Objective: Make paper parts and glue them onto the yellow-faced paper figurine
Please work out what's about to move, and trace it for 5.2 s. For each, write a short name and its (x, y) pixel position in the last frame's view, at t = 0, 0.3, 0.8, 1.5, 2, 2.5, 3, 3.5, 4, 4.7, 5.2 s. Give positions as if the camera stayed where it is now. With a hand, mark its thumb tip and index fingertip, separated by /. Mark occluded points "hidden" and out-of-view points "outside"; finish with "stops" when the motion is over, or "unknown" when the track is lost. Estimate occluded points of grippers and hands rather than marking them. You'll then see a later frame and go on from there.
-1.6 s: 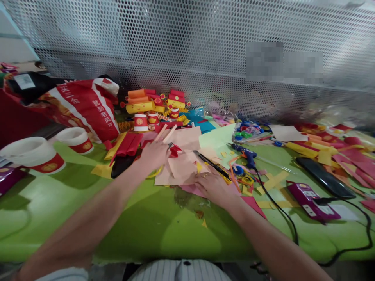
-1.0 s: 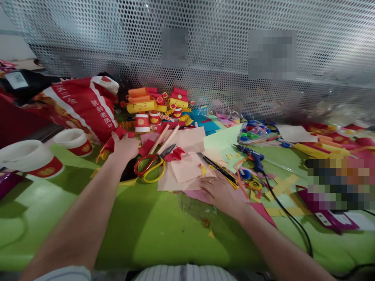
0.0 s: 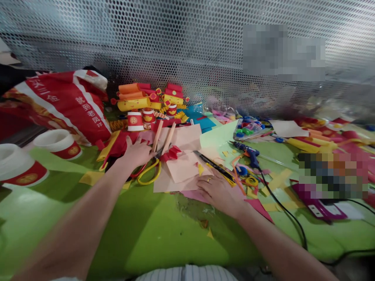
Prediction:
yellow paper scrap with cutouts: hidden hidden hidden hidden hidden hidden hidden hidden hidden (230, 116) (220, 106)
left hand: (155, 153)/(151, 152) (157, 149)/(153, 145) (157, 155)/(160, 151) stops
right hand: (199, 188)/(196, 190) (205, 181)/(202, 181) (216, 138)/(208, 143) (212, 139)/(209, 142) (211, 136)/(203, 135) (219, 140)/(219, 131) (216, 128)/(219, 128) (215, 136)/(216, 137) (214, 139)/(213, 140) (238, 114)/(239, 110) (231, 102)/(234, 97)

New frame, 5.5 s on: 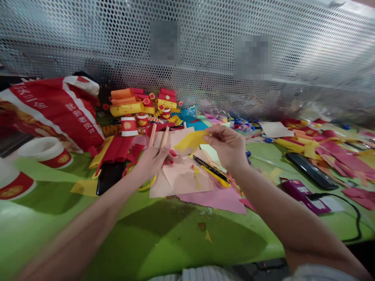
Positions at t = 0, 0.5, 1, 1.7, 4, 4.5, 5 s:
yellow paper scrap with cutouts: (192, 140) (191, 178) (191, 179) (187, 179) stops
black pen: hidden hidden hidden hidden hidden (168, 126) (202, 114)
left hand: (170, 145)/(172, 164) (187, 175)/(184, 176) (197, 206)/(195, 199) (197, 214)/(189, 195) (202, 218)/(197, 191) (202, 218)/(196, 198) (199, 215)/(195, 195)
right hand: (206, 137)/(205, 133) (206, 188)/(201, 190) (204, 189)/(197, 195) (217, 172)/(210, 171) (177, 128)/(176, 128) (177, 128)/(176, 127) (186, 122)/(184, 122)

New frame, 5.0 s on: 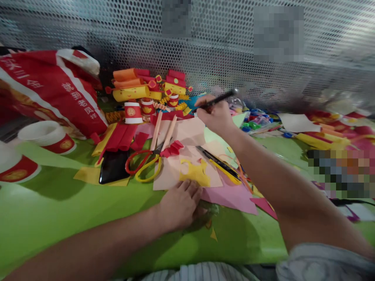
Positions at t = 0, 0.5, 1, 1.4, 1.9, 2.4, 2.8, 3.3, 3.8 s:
black pen: (216, 100) (220, 171) (219, 170) (214, 173) (213, 173) (213, 173) (217, 172) (215, 172) (213, 172)
left hand: (205, 211)/(201, 189) (205, 210)/(198, 190) (204, 210)/(193, 191) (203, 211)/(191, 193) (197, 209)/(192, 191) (203, 214)/(190, 193) stops
right hand: (196, 109)/(193, 109) (205, 169)/(202, 168) (202, 173)/(205, 174) (197, 174)/(200, 175) (194, 174)/(199, 177) (195, 174)/(200, 178) (197, 173)/(203, 177) (196, 174)/(200, 176) (195, 175)/(198, 175)

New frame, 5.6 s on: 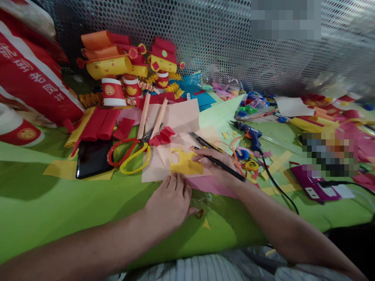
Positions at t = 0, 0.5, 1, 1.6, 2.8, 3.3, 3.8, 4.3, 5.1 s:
black pen: (220, 165) (209, 160) (207, 159) (205, 160) (210, 160) (213, 160) (215, 160) (217, 159) (219, 157)
right hand: (200, 160)/(192, 156) (188, 162)/(191, 166) (187, 163)/(189, 165) (186, 163)/(188, 166) (190, 165)/(193, 168) (193, 166)/(196, 169) (196, 166)/(200, 169) (197, 165)/(203, 168) (200, 162)/(205, 166)

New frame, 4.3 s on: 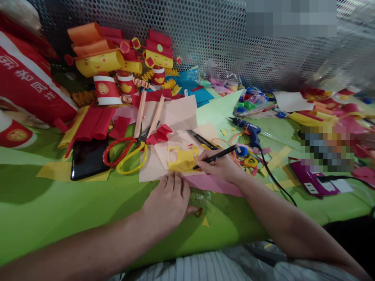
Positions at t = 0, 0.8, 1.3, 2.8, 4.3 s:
black pen: (216, 157) (218, 154) (219, 152) (203, 159) (222, 146)
right hand: (195, 163)/(201, 166) (198, 160)/(203, 164) (199, 158)/(203, 162) (185, 161)/(187, 164) (202, 146)/(202, 151)

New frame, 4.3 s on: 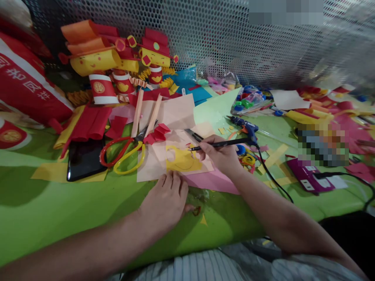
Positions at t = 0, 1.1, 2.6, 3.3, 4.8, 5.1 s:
black pen: (219, 144) (200, 158) (203, 157) (206, 157) (218, 152) (213, 156)
right hand: (199, 144)/(200, 150) (182, 161)/(184, 162) (186, 162)/(188, 166) (188, 163)/(190, 166) (197, 157)/(201, 161) (193, 161)/(195, 165)

